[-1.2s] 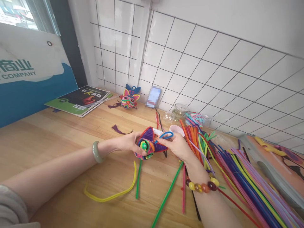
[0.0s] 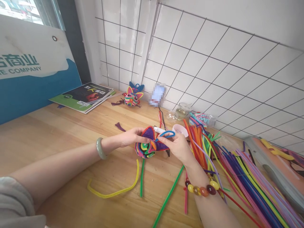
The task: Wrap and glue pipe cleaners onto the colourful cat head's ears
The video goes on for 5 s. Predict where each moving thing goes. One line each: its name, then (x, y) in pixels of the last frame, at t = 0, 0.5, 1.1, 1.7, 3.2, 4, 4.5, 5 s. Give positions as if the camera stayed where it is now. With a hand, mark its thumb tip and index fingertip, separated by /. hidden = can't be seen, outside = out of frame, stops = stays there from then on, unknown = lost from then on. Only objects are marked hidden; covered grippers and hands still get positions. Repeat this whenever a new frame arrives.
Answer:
blue pipe cleaner loop: (167, 134) (164, 137) (165, 136) (164, 136) (164, 141) (165, 139) (163, 144) (162, 147)
right hand: (159, 138)/(161, 140) (157, 139)/(156, 138) (158, 137)/(157, 136) (156, 138)/(154, 133) (155, 143)/(154, 140) (155, 144)/(155, 145) (155, 145)/(154, 145) (155, 146)/(154, 145)

